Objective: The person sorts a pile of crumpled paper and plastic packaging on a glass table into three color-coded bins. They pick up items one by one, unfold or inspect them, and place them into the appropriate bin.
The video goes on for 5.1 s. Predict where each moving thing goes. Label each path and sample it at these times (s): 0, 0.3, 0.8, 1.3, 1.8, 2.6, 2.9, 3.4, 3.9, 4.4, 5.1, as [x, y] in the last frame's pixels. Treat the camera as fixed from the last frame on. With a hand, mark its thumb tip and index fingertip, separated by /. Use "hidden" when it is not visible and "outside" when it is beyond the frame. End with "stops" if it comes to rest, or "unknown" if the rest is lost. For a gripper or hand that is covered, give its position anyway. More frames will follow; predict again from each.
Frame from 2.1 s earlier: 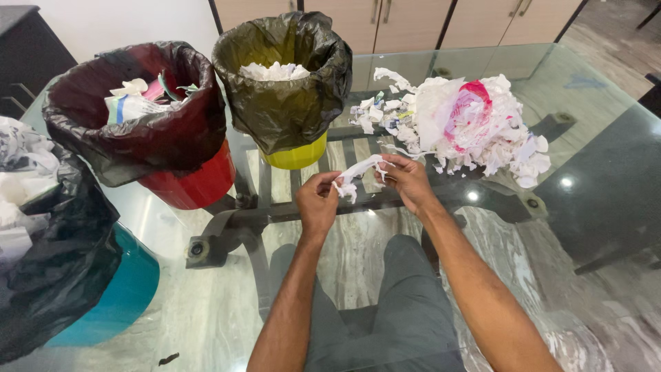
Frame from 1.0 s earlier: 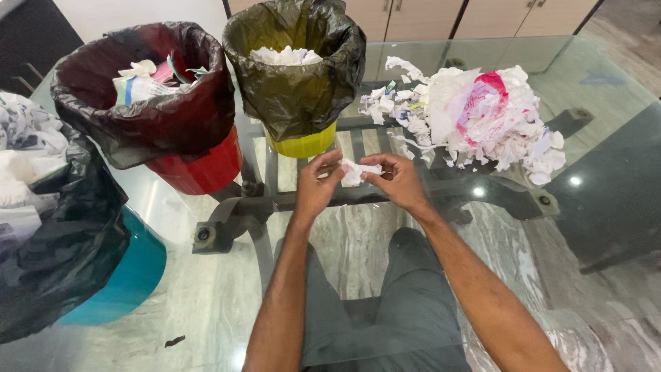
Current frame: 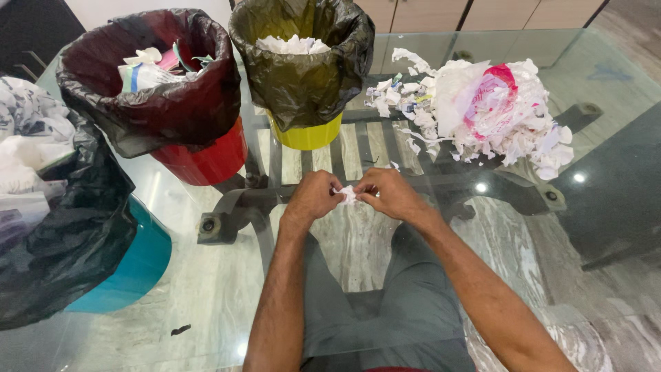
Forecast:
large white paper scrap: [348, 194] [353, 174] [357, 162] [353, 164] [351, 167] [355, 153] [336, 16] [299, 42] stops
left hand: [343, 199]/[341, 189] [345, 178]/[347, 170] [356, 170]/[348, 159] [353, 164]/[353, 160] [354, 163]/[350, 155] [333, 148]/[336, 150] [325, 146]/[328, 150] [333, 150]/[335, 153] [344, 158]/[344, 159] [349, 160]/[349, 162] [350, 162]/[351, 162]
right hand: [358, 196]/[355, 189] [358, 178]/[357, 165] [367, 166]/[364, 159] [358, 173]/[356, 154] [355, 179]/[355, 155] [360, 160]/[363, 145] [342, 26]/[357, 12] outside [404, 168]/[409, 146] [391, 178]/[381, 173] [432, 146]/[438, 133]

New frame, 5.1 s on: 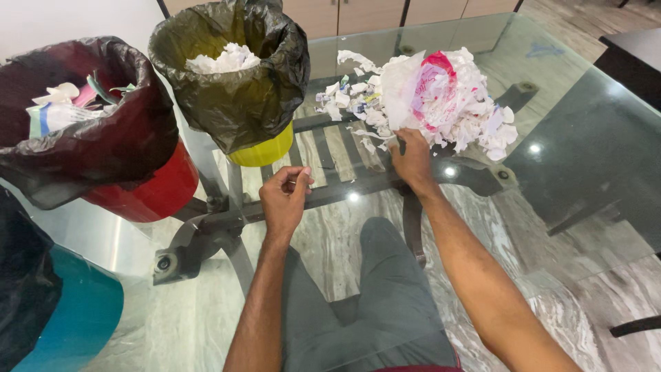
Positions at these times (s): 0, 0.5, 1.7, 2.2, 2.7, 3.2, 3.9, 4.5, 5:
thin white paper scraps: [369, 135] [345, 166] [360, 158] [363, 160] [364, 161] [363, 165] [359, 164] [359, 149] [309, 79]
left hand: [308, 170]/[309, 170] [307, 171]/[308, 171] [348, 154]/[347, 144] [358, 168]/[358, 154] [361, 166]/[363, 158] [359, 167]/[361, 157] [361, 164]/[361, 159] [359, 153]/[355, 143] [293, 155]/[291, 153]
right hand: [391, 143]/[395, 130] [362, 169]/[358, 166] [385, 149]/[376, 136] [376, 163]/[376, 124] [368, 167]/[369, 137] [372, 163]/[370, 142] [369, 164]/[364, 142] [363, 160]/[362, 142] [315, 87]/[316, 75]

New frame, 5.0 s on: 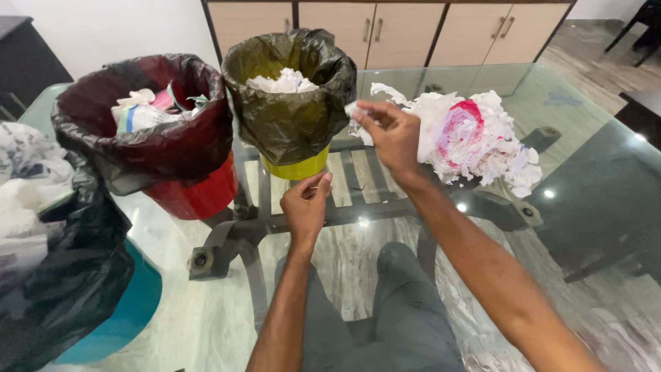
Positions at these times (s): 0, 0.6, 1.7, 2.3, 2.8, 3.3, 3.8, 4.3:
thin white paper scraps: [353, 110] [309, 69] stops
translucent white plastic wrapper: [432, 124] [432, 124] [432, 124] [432, 124] [423, 124] [449, 159] [393, 167] [311, 179]
left hand: [328, 176]/[326, 174] [316, 176]/[317, 174] [334, 189]/[335, 185] [330, 188]/[329, 184] [357, 187]/[345, 164] [417, 190]/[388, 124] [351, 164]/[355, 152] [306, 159]/[297, 154]
right hand: [357, 117]/[359, 106] [339, 44]/[336, 28] [379, 187]/[381, 179] [379, 171]/[389, 153] [443, 141]/[445, 127] [427, 162]/[434, 154] [384, 158]/[400, 119] [326, 178]/[326, 149]

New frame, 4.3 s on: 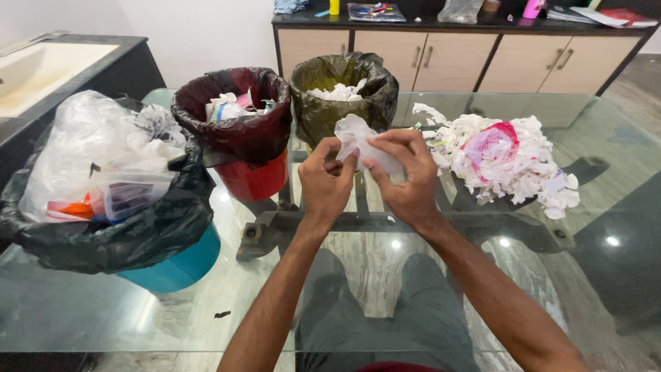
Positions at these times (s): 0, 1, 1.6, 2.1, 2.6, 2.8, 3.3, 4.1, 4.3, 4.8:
translucent white plastic wrapper: [362, 144] [143, 167] [101, 203] hidden hidden hidden hidden hidden hidden hidden
pink and clear plastic bag: [491, 151] [491, 151] [491, 151] [491, 151] [491, 151] [491, 151] [491, 151] [491, 151] [499, 156] [479, 138]
left hand: [354, 151]/[347, 147] [107, 192]/[117, 177] [121, 209]/[107, 194] [185, 224]/[134, 211] [226, 223]/[190, 208] [336, 232]/[313, 202] [386, 182]/[383, 178] [387, 186]/[385, 185] stops
right hand: [368, 166]/[371, 141] [187, 176]/[189, 157] [155, 204]/[148, 197] [162, 237]/[148, 200] [260, 231]/[263, 187] [314, 206]/[323, 172] [394, 185]/[403, 172] [455, 176]/[486, 165] [477, 184]/[503, 178] [471, 176]/[495, 164]

